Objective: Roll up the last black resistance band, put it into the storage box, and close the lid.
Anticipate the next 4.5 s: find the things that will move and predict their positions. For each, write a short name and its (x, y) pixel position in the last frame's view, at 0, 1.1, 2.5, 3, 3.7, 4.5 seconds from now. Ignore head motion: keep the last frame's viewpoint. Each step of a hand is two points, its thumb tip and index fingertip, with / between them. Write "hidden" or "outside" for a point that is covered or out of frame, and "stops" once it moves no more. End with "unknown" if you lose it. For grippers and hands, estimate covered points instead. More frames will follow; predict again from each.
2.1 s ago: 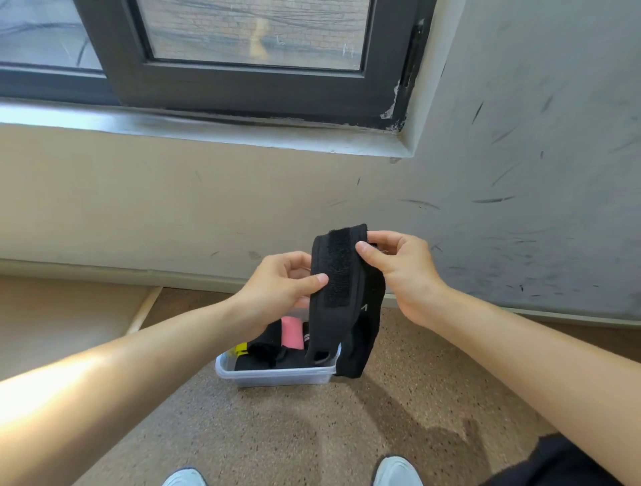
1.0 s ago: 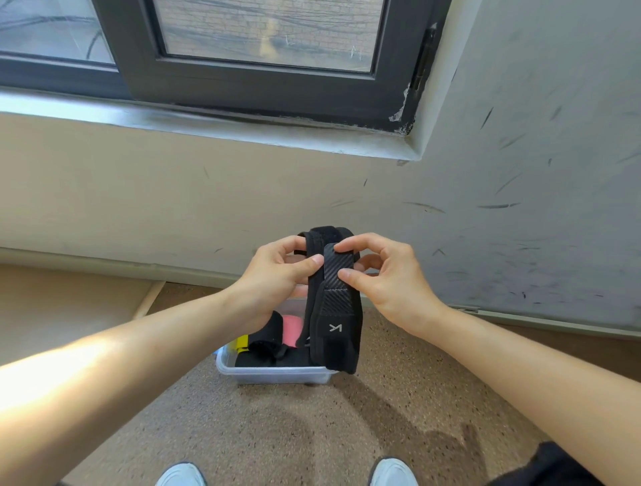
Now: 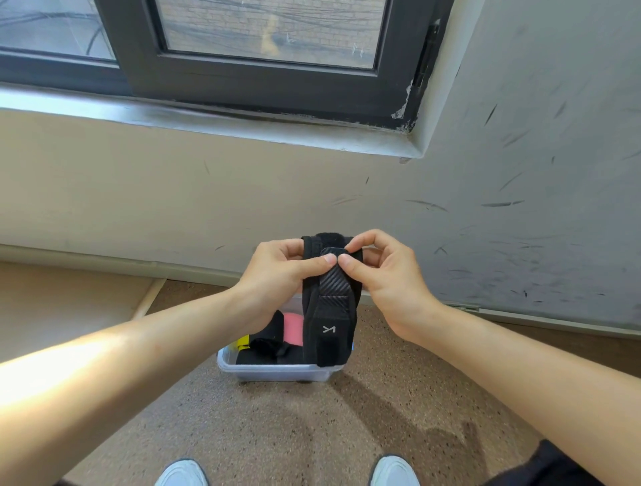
black resistance band with loop ends: (330, 296) (364, 335) (342, 308) (349, 307) (345, 317) (344, 318)
left hand: (332, 257)/(335, 252) (314, 334)/(320, 330) (327, 254)/(325, 255) (342, 248)/(340, 234) (339, 257)/(336, 245) (341, 247)/(342, 262)
right hand: (341, 258)/(347, 252) (390, 312)/(376, 301) (355, 250)/(343, 243) (357, 246)/(352, 230) (352, 265)/(346, 249) (348, 262)/(346, 244)

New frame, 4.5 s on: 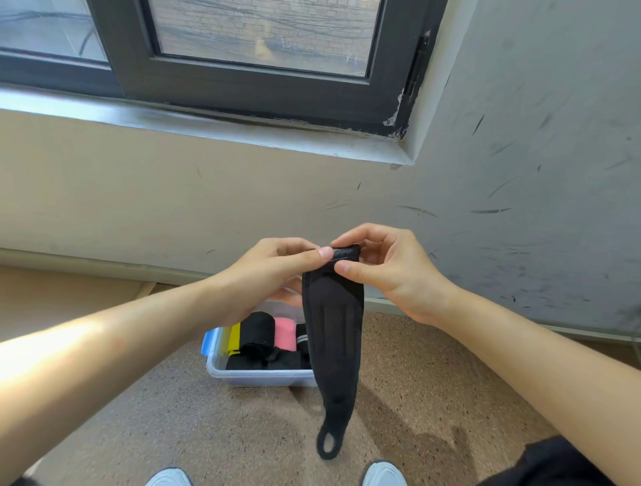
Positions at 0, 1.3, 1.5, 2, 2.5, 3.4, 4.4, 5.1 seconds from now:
black resistance band with loop ends: (334, 323) (321, 320) (311, 315) (336, 314) (324, 304) (325, 287) stops
left hand: (331, 253)/(332, 267) (327, 264)/(329, 261) (326, 278)/(326, 254) (328, 265)/(338, 262) (323, 271)/(323, 259) (320, 257)/(332, 256) (318, 257)/(321, 255) (320, 267)/(327, 244)
right hand: (338, 267)/(336, 249) (335, 278)/(335, 249) (341, 257)/(334, 250) (340, 263)/(337, 247) (336, 266)/(332, 254) (334, 276)/(335, 240) (338, 278)/(334, 241) (342, 256)/(332, 234)

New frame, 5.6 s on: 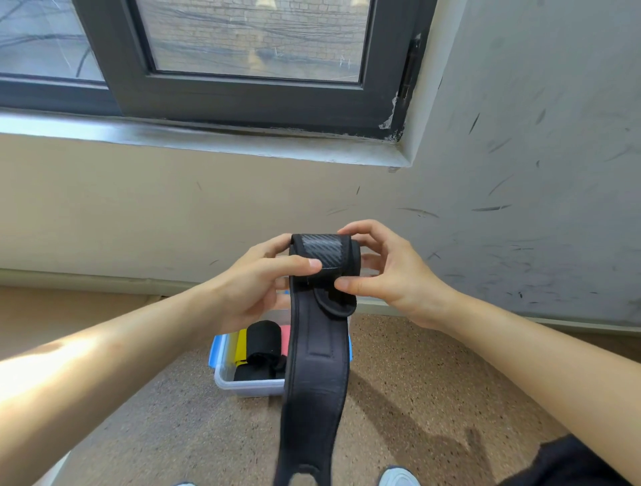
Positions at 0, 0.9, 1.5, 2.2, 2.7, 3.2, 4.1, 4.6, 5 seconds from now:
black resistance band with loop ends: (322, 291) (322, 283) (327, 275) (319, 269) (320, 277) (304, 305) (309, 333) stops
left hand: (317, 269)/(326, 248) (321, 253)/(323, 252) (318, 279)/(316, 233) (318, 279)/(315, 240) (306, 262)/(316, 265) (305, 317)/(297, 297) (311, 331)/(299, 320) (300, 349)/(297, 335) (305, 350)/(303, 329)
right hand: (337, 284)/(339, 239) (338, 282)/(338, 238) (344, 251)/(331, 245) (345, 250)/(327, 241) (334, 295)/(332, 254) (316, 312)/(309, 290) (324, 347)/(318, 321) (307, 348)/(307, 323) (349, 287)/(356, 280)

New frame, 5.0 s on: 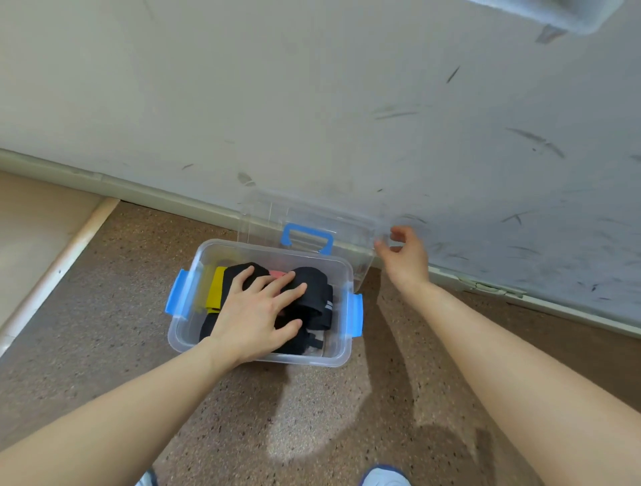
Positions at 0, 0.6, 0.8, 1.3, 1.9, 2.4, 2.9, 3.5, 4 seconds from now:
clear plastic lid with blue handle: (309, 236) (289, 239) (273, 242) (267, 280) (266, 292) (271, 301) stops
left hand: (301, 317)/(302, 284) (283, 319)/(287, 283) (251, 273)/(248, 233) (255, 326)/(246, 313) (264, 351)/(265, 299) (280, 367)/(274, 316) (280, 364)/(277, 313) (212, 293)/(204, 269) (189, 300)/(179, 286)
right hand: (376, 239)/(387, 230) (342, 251)/(344, 250) (336, 265)/(341, 260) (314, 337)/(333, 333) (331, 308)/(365, 283) (336, 313)/(366, 292) (339, 311)/(352, 293) (266, 337)/(272, 287) (265, 338)/(269, 290)

